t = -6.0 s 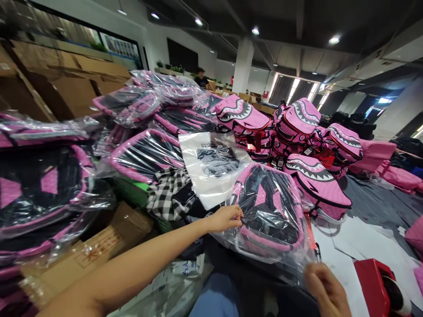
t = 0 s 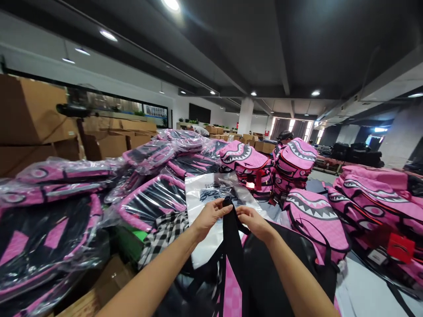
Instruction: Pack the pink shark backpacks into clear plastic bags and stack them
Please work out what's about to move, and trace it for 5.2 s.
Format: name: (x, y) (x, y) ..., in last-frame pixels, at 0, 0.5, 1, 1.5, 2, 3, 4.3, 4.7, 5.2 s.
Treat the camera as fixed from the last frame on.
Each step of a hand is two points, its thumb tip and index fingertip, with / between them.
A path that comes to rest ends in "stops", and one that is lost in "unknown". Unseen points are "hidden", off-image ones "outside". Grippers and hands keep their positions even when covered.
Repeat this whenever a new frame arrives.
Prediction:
pink shark backpack with black straps: (274, 273) (278, 282) (280, 284) (269, 272) (272, 271) (273, 281) outside (280, 296) (274, 277)
left hand: (234, 206)/(233, 207) (266, 209)/(261, 210) (278, 238)/(284, 229) (309, 256)/(317, 251) (319, 259)/(324, 238) unknown
right hand: (236, 218)/(231, 215) (255, 277)/(250, 277) (322, 252)/(331, 259) (314, 267)/(316, 265) (339, 257)/(345, 263) (287, 238)/(291, 231) (295, 262)/(294, 257) (299, 254)/(297, 245) (304, 265)/(294, 257)

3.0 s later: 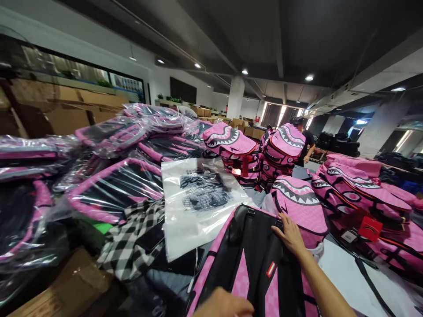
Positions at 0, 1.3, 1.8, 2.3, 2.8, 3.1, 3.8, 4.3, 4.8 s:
pink shark backpack with black straps: (254, 264) (253, 305) (260, 278) (255, 261) (252, 258) (257, 255) (255, 260) (254, 261) (250, 271)
right hand: (271, 224)/(275, 217) (276, 245)/(276, 241) (281, 238)/(280, 230) (285, 247)/(276, 240) (293, 243)/(281, 235) (253, 219)/(246, 211) (247, 232)/(242, 220) (249, 229)/(248, 217) (251, 226)/(249, 213)

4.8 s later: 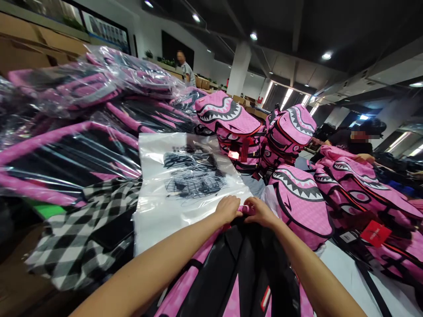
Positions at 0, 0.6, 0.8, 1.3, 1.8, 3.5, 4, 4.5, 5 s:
pink shark backpack with black straps: (241, 273) (246, 274) (255, 278) (253, 279) (243, 282) (257, 293) (239, 250) stops
left hand: (241, 216)/(241, 210) (239, 216)/(241, 212) (247, 214)/(249, 212) (241, 214)/(242, 215) (241, 209)/(245, 207) (262, 300)/(261, 261) unknown
right hand: (247, 222)/(246, 206) (286, 245)/(287, 238) (296, 245)/(295, 235) (292, 243)/(291, 233) (278, 235)/(278, 225) (249, 315)/(243, 312) (190, 227)/(192, 219) (209, 176)/(211, 186) (180, 231)/(188, 219)

